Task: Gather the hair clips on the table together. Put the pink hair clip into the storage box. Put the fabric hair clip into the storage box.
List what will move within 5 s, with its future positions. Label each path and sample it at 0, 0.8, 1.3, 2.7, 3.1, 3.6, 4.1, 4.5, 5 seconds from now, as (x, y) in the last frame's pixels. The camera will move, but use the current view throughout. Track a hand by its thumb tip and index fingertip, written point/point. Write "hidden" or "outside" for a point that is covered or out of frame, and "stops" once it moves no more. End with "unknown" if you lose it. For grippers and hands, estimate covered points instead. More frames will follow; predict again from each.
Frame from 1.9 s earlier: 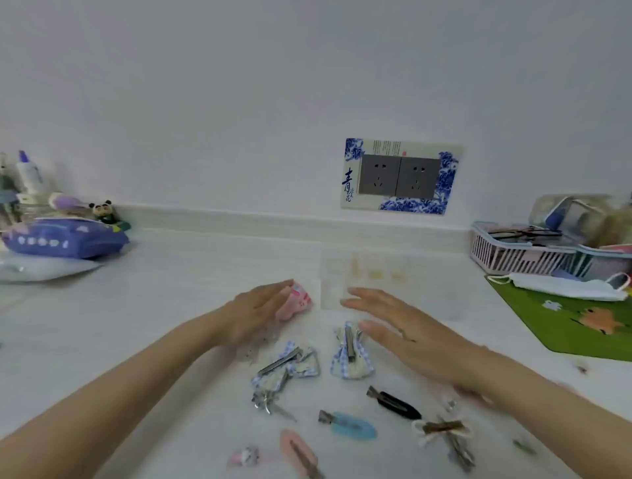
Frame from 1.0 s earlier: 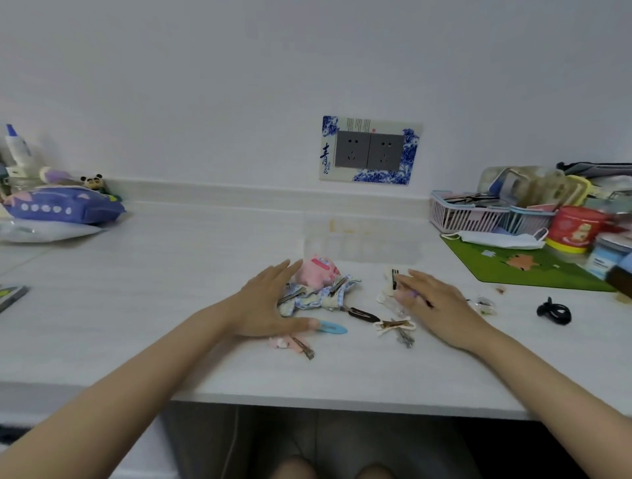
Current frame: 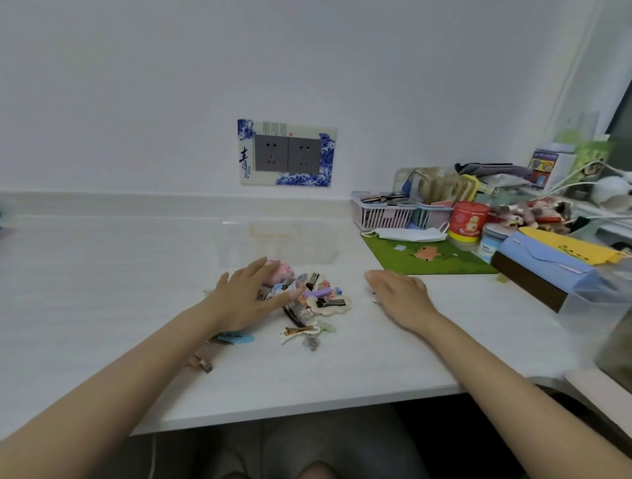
pink plush hair clip: (279, 273) (279, 273) (279, 273) (221, 200) (216, 209) (216, 234) (213, 224) stops
blue gingham fabric bow clip: (284, 288) (284, 288) (284, 288) (284, 288) (284, 288) (284, 288) (276, 286) (282, 266) (249, 240)
black claw clip: (442, 296) (442, 296) (323, 304) stops
flat blue hair clip: (235, 338) (235, 337) hidden (264, 335) stops
left hand: (296, 293)/(280, 259) (248, 353)/(239, 284) (286, 316)/(266, 269) (213, 241)/(209, 217) (221, 248)/(219, 221) (223, 255)/(218, 225) (262, 268)/(264, 265) (269, 263)/(272, 255) (241, 230)/(240, 238)
right hand: (368, 273)/(366, 279) (363, 269)/(361, 269) (312, 275)/(307, 273) (229, 215)/(232, 196) (227, 220)/(219, 203) (225, 239)/(227, 229) (270, 272)/(276, 272) (277, 247)/(277, 251) (244, 246)/(239, 212)

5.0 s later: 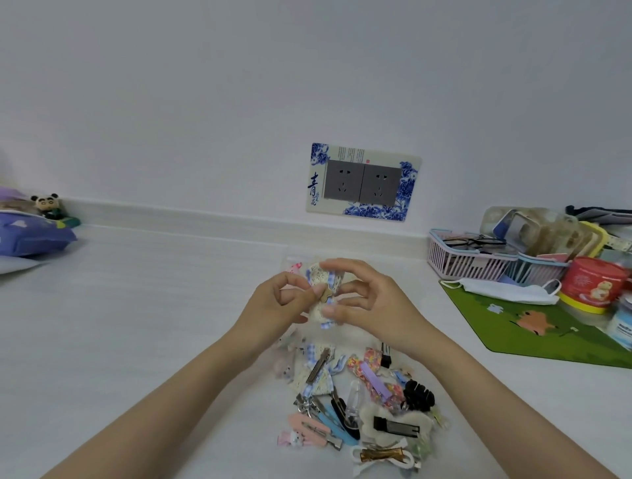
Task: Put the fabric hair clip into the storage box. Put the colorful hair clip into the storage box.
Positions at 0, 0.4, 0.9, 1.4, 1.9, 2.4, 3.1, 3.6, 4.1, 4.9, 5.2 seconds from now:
blue gingham fabric bow clip: (324, 293) (329, 264) (319, 271) (315, 275) stops
blue gingham fabric bow clip: (318, 370) (318, 370) (318, 370) (318, 370) (320, 364) (326, 338) (329, 296) (319, 272) (315, 274) (321, 275) (321, 275)
colorful floral bow with purple clip: (375, 381) (375, 381) (375, 381) (375, 381) (375, 381) (375, 381) (375, 381) (375, 381) (375, 381) (375, 381) (370, 363)
left hand: (322, 287)/(315, 292) (301, 286)/(302, 263) (301, 296)/(300, 272) (302, 299)/(302, 271) (327, 383)/(326, 341) (336, 367)/(335, 334) (306, 276)/(321, 279) (291, 293)/(295, 266) (294, 293)/(297, 268) (346, 327)/(348, 324) (362, 339)/(361, 343)
right hand: (323, 308)/(319, 263) (319, 271)/(323, 243) (309, 266)/(310, 261) (319, 276)/(312, 283) (332, 360)/(328, 345) (339, 334)/(341, 336) (330, 316)/(328, 276) (310, 260)/(318, 256) (317, 278)/(313, 288) (365, 332)/(373, 339) (366, 329)/(375, 340)

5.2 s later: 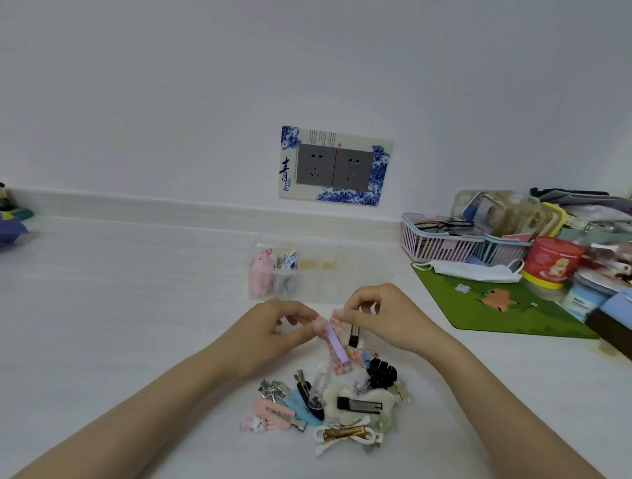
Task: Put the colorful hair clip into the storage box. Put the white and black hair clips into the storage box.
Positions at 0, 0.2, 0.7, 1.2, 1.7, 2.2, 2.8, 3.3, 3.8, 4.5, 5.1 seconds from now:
colorful floral bow with purple clip: (336, 345) (327, 314) (312, 309) (321, 243) (304, 255) (305, 255) (309, 259) (303, 254) (304, 285) stops
small cream hair clip with black clasp: (354, 337) (354, 337) (354, 337) (354, 337) (354, 337) (354, 337) (354, 337) (354, 337) (354, 337) (352, 332) (313, 253)
left hand: (326, 322)/(327, 326) (328, 314)/(326, 315) (310, 291)/(311, 300) (272, 279)/(272, 259) (278, 287)/(279, 263) (284, 290)/(283, 263) (281, 290)/(282, 263) (283, 290)/(282, 264) (282, 289)/(282, 265) (290, 303)/(293, 271) (287, 300)/(291, 273)
right hand: (332, 312)/(341, 322) (335, 285)/(337, 297) (316, 288)/(322, 289) (314, 237)/(329, 239) (305, 244)/(299, 246) (302, 256)/(294, 247) (307, 257)/(316, 257) (315, 242)/(319, 242) (312, 254)/(305, 272) (341, 332)/(348, 314) (312, 232)/(323, 230)

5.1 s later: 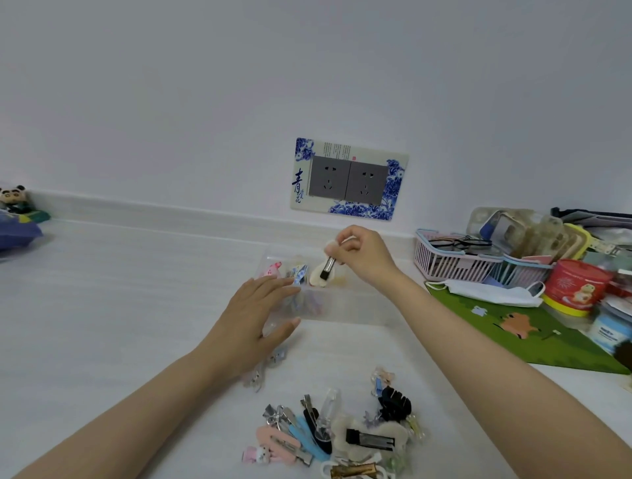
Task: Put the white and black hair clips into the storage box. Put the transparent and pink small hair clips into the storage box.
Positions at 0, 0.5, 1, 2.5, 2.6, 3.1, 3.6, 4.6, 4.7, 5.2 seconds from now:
small cream hair clip with black clasp: (325, 270) (315, 289) (322, 296) hidden hidden hidden hidden hidden hidden hidden
large fluffy cream hair clip with black clasp: (370, 439) (370, 439) (373, 441) (320, 280) (318, 279) (317, 289) (307, 290) stops
clear hair clip with blue charm: (276, 352) (276, 352) (276, 352) (276, 352) (276, 352) (276, 352) (276, 352) (320, 307) (346, 273) (333, 280)
clear hair clip with blue charm: (257, 345) (257, 345) (257, 345) (257, 345) (257, 345) (257, 345) (264, 341) (276, 353) stops
left hand: (297, 319)/(301, 289) (299, 319)/(301, 289) (374, 444)/(370, 407) (290, 306)/(289, 277) (289, 306)/(289, 276) (277, 296)/(278, 285) (263, 341)/(250, 336) (304, 306)/(311, 305) (292, 289)/(298, 274) (289, 310)/(290, 283)
right hand: (324, 248)/(335, 246) (316, 269)/(325, 293) (379, 374)/(380, 375) (315, 268)/(318, 264) (315, 271)/(317, 264) (323, 273)/(320, 285) (322, 318)/(310, 330) (336, 294)/(336, 274) (351, 263)/(357, 251) (332, 268)/(338, 271)

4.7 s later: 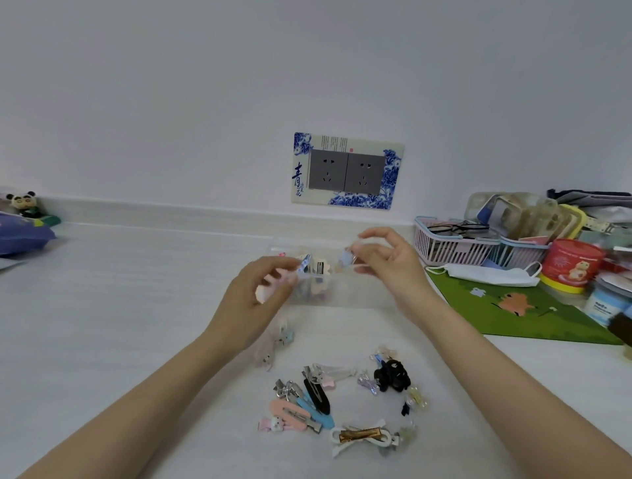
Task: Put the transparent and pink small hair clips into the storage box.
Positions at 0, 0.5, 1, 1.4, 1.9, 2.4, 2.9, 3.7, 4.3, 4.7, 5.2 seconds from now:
clear hair clip with blue charm: (347, 258) (335, 266) hidden hidden hidden hidden hidden hidden hidden hidden hidden
clear hair clip with blue charm: (284, 334) (284, 334) (284, 334) (293, 319) (304, 299) (341, 249) hidden hidden hidden hidden hidden
clear hair clip with pink charm: (265, 355) (265, 355) (265, 355) (265, 355) (265, 355) (265, 355) (265, 355) (299, 314) (341, 254) (333, 274) (333, 274)
clear hair clip with pink charm: (333, 375) (333, 375) (333, 375) (333, 375) (333, 375) (333, 375) (333, 375) (333, 375) (333, 375) (333, 375) (339, 342)
left hand: (296, 274)/(301, 261) (294, 294)/(294, 270) (282, 289)/(280, 270) (298, 330)/(276, 319) (306, 301)/(300, 312) (289, 290)/(289, 263) (290, 297)/(287, 269) (307, 307)/(307, 315) (301, 306)/(303, 308) (327, 357)/(324, 344) (332, 348)/(326, 347)
right hand: (351, 248)/(356, 237) (334, 255)/(340, 259) (330, 256)/(329, 266) (314, 293)/(305, 300) (316, 299)/(307, 289) (346, 233)/(356, 233) (336, 247)/(335, 255) (313, 298)/(305, 290) (344, 239)/(344, 237) (343, 259)/(338, 256) (348, 318)/(339, 316)

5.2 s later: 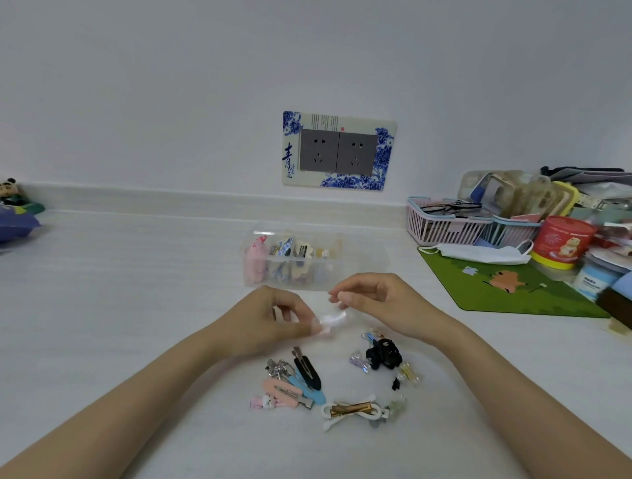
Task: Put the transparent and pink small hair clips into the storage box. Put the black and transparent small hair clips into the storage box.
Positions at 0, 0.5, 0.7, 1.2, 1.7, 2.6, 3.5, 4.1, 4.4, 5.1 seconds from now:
clear hair clip with pink charm: (331, 321) (345, 243) (330, 242) (322, 253) (321, 261) (321, 261) (321, 261) (321, 261) (321, 261) hidden
black claw clip: (383, 354) (383, 354) (383, 354) (383, 354) (383, 354) (339, 278) (343, 289) stops
small transparent lilac claw clip: (359, 361) (359, 361) (359, 361) (359, 361) (359, 361) (359, 361) (359, 361) (341, 357) (327, 334) hidden
small transparent peach claw clip: (379, 334) (379, 334) (379, 334) (379, 334) (379, 334) (379, 334) (379, 334) (380, 332) (365, 327) (357, 324)
left hand: (323, 327)/(318, 326) (302, 280)/(302, 252) (303, 288)/(300, 250) (305, 289)/(300, 255) (313, 288)/(309, 264) (326, 279)/(337, 270) (308, 290)/(312, 256) (346, 363)/(345, 346) (330, 338)/(327, 325) (345, 273)/(344, 255)
right hand: (339, 298)/(330, 296) (351, 231)/(355, 225) (332, 225)/(340, 223) (327, 250)/(316, 253) (358, 311)/(354, 304) (342, 279)/(350, 269) (345, 260)/(339, 254) (374, 334)/(372, 327) (362, 333)/(359, 324) (356, 321)/(355, 316)

